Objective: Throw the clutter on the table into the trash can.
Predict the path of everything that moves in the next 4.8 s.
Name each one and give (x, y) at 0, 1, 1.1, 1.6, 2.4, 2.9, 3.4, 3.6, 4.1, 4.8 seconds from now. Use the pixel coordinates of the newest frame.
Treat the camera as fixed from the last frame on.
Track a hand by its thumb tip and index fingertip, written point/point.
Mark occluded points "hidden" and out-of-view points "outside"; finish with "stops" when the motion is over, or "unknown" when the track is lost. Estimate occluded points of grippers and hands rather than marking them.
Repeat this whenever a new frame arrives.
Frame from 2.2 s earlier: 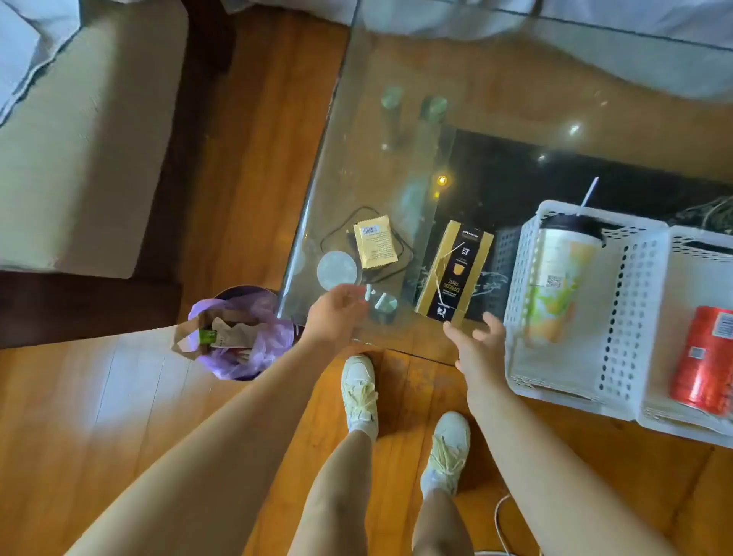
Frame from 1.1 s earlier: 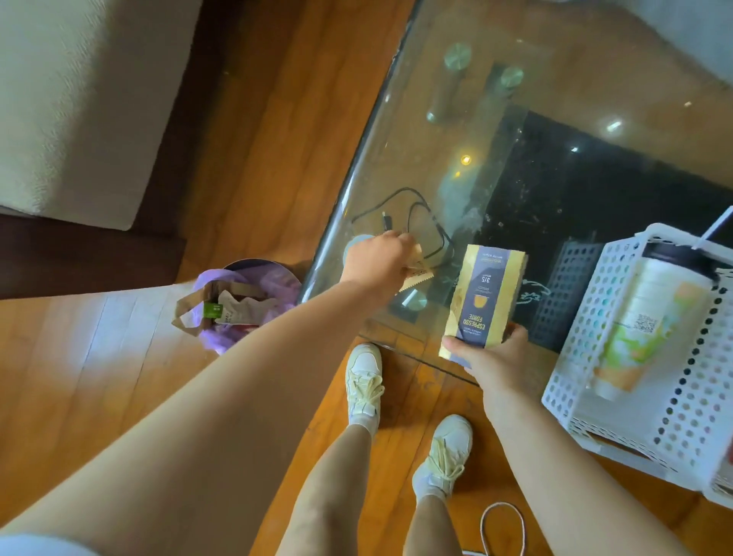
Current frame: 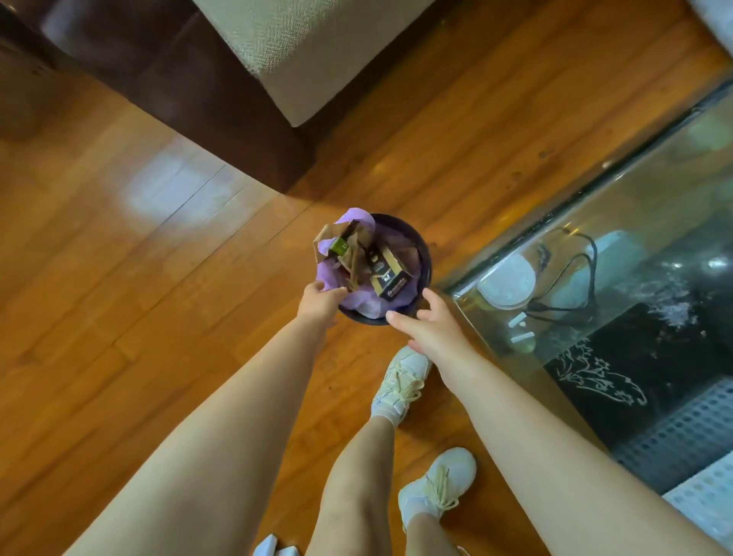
paper cup with black lid and straw: outside outside outside outside outside (645, 515) (323, 323) (322, 280) (354, 253) (368, 287)
red cola can: outside outside outside outside outside outside (459, 358) (402, 310) (406, 277) (397, 266)
left hand: (343, 286)/(323, 281) outside outside outside outside outside/(668, 454) (359, 349)/(308, 279) (353, 303)/(304, 249) (380, 271)/(341, 224) (328, 325)/(334, 296)
right hand: (385, 312)/(420, 284) outside outside outside outside outside (451, 330)/(502, 299) (395, 278)/(436, 269) (394, 243)/(401, 237) (407, 268)/(404, 255)

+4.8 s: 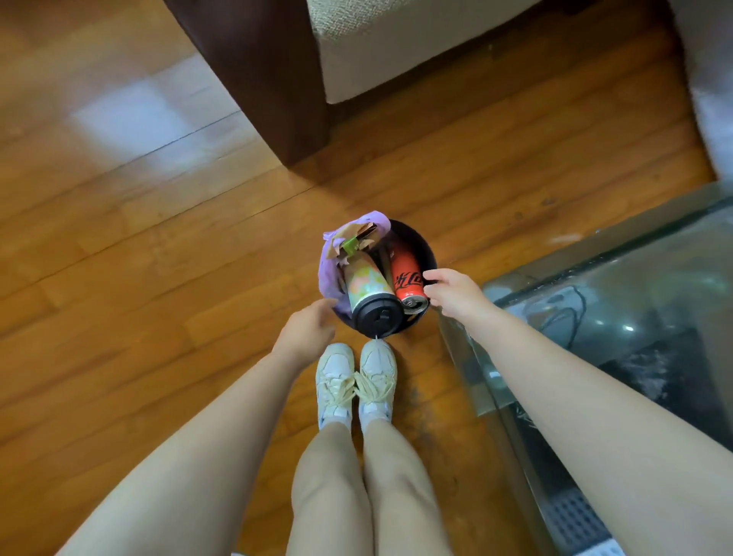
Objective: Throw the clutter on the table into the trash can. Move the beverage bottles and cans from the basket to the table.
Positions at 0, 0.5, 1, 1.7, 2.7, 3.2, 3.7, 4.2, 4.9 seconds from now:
left hand: (325, 327)/(335, 297) (142, 545)/(170, 509) outside outside unknown
right hand: (426, 289)/(421, 273) (449, 502)/(421, 465) outside/(25, 555) outside outside unknown

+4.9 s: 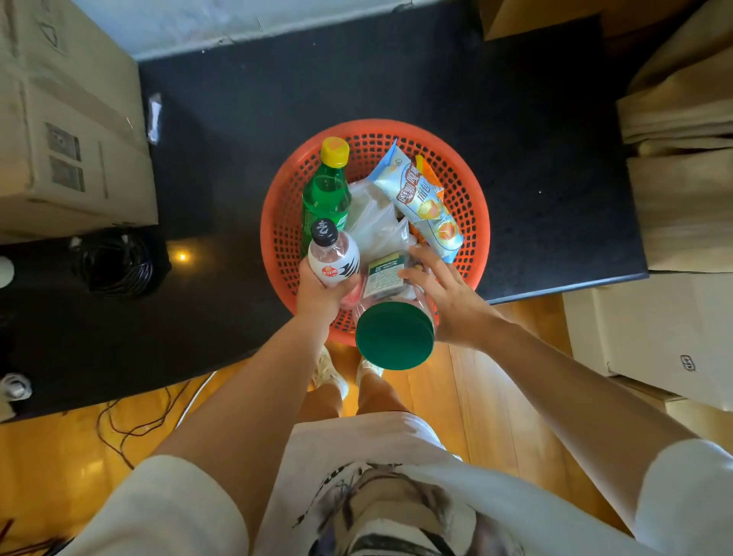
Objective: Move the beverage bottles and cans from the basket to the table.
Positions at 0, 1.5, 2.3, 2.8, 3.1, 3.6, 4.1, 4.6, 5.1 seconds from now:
pink and white drink bottle with black cap: (334, 261) outside outside outside outside outside outside outside outside
clear jar with green lid: (393, 310) outside outside outside outside outside outside outside outside
left hand: (358, 281)/(325, 251) outside outside outside outside outside outside outside outside
right hand: (406, 337)/(396, 272) outside outside outside outside outside outside outside outside

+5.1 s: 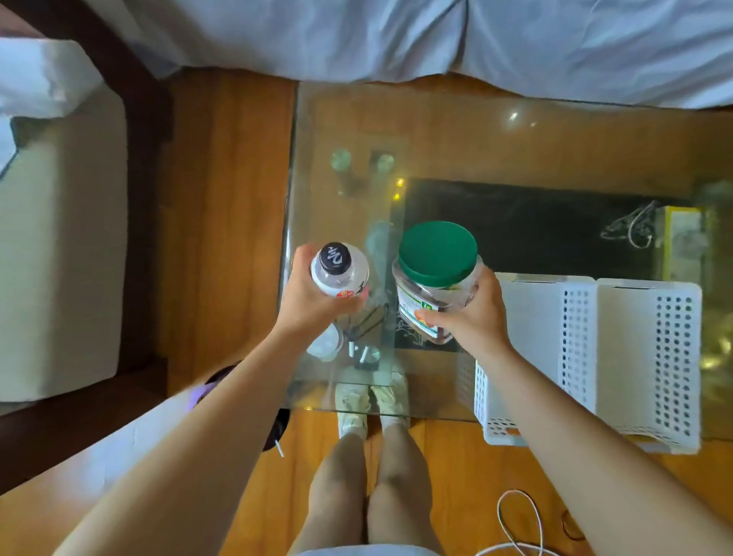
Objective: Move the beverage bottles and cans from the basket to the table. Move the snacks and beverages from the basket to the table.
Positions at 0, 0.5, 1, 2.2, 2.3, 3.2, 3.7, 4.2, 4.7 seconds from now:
clear jar with green lid: (435, 281) (420, 276) stops
left hand: (370, 298)/(334, 252) (362, 301)/(342, 251) (348, 329)/(314, 289) outside outside outside outside outside outside
right hand: (417, 310)/(461, 257) (408, 307)/(438, 255) (436, 330)/(448, 307) outside outside outside outside outside outside

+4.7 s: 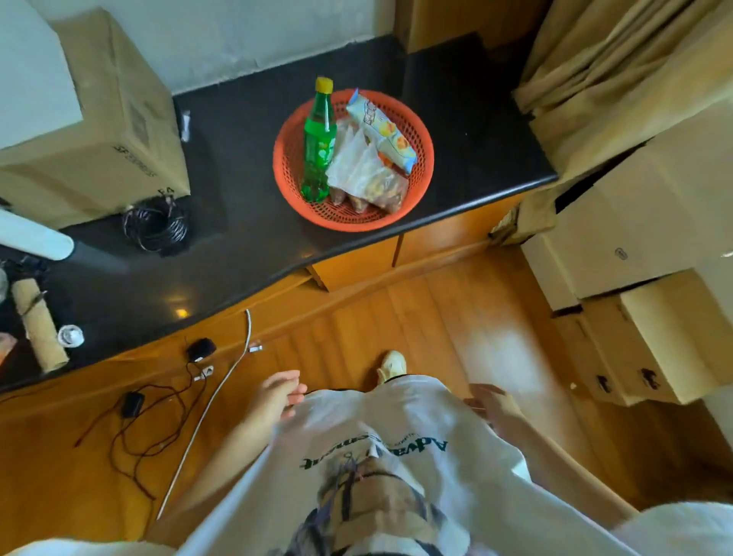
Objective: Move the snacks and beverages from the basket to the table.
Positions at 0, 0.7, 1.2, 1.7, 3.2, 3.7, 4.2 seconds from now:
green soda bottle with yellow cap: (318, 142) (318, 142) (323, 148) (320, 144) outside outside outside
light blue bread packet: (381, 131) (381, 131) (379, 135) (384, 124) outside outside outside
left hand: (294, 379)/(300, 375) (268, 208)/(273, 205) (333, 149)/(318, 127) (331, 148)/(320, 119) outside outside unknown
right hand: (469, 391)/(465, 391) (404, 165)/(404, 165) (384, 146)/(392, 126) (383, 134)/(397, 122) outside outside outside

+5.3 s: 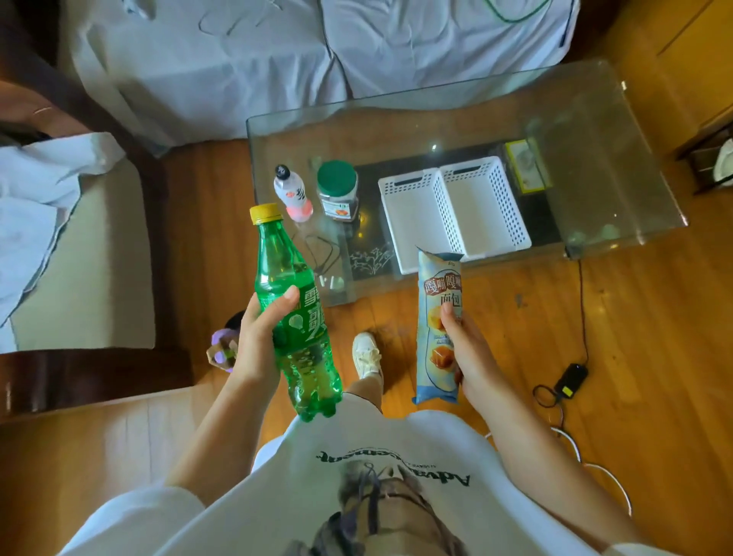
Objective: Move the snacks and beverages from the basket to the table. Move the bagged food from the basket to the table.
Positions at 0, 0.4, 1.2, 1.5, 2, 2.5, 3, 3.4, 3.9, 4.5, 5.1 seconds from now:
green soda bottle with yellow cap: (294, 313) (290, 217) (305, 231) (307, 235) (310, 240) (310, 240) (310, 240) hidden hidden hidden hidden
light blue bread packet: (439, 327) (387, 239) (353, 243) (350, 247) (354, 247) (354, 247) hidden hidden hidden hidden hidden
left hand: (299, 296)/(304, 280) (316, 230)/(288, 205) (326, 242)/(304, 219) (327, 245)/(305, 224) (312, 277)/(306, 272) (309, 442)/(306, 438) outside outside outside outside outside
right hand: (440, 301)/(430, 313) (371, 234)/(381, 234) (348, 252)/(354, 245) (352, 249)/(354, 246) (389, 251)/(385, 247) (348, 313)/(346, 316) (265, 495)/(268, 488) outside outside outside outside

